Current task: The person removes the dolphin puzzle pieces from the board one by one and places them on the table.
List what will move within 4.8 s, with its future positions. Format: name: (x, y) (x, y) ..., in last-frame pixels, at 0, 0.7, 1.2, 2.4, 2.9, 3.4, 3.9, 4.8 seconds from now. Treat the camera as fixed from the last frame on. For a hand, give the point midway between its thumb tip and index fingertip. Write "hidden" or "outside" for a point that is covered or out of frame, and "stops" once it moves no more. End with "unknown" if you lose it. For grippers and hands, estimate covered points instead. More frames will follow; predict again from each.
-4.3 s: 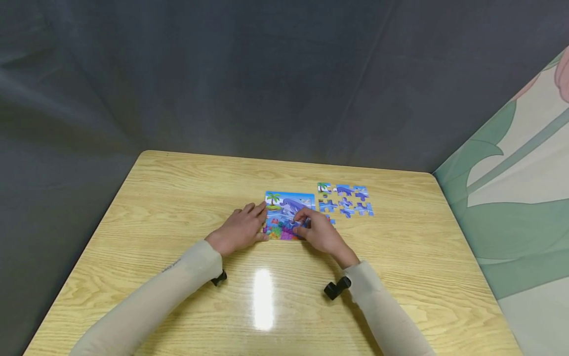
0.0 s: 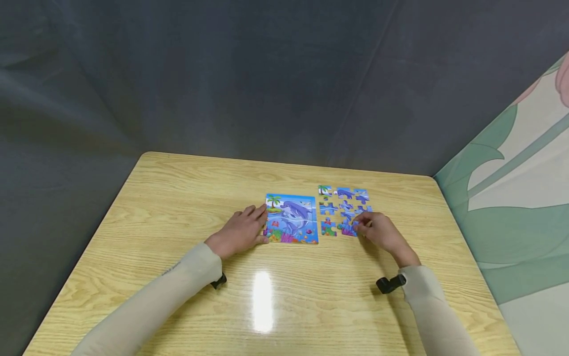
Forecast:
right hand: (361, 226) (359, 226) (359, 226) (360, 220) (349, 220) (329, 225) (314, 230) (309, 230)

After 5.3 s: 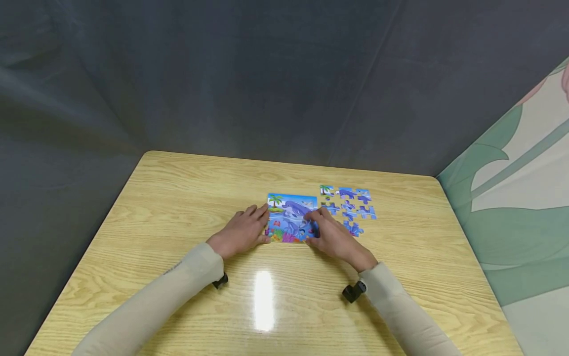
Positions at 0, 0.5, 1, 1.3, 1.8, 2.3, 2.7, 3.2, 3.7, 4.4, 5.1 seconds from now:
blue corner puzzle piece with red fish: (309, 231) (310, 231) (320, 228) (330, 226) (345, 227) (358, 227) (363, 229) (370, 231) (374, 232) stops
right hand: (310, 230) (313, 228) (327, 221) (336, 218) (354, 218) (368, 218) (374, 220) (380, 222) stops

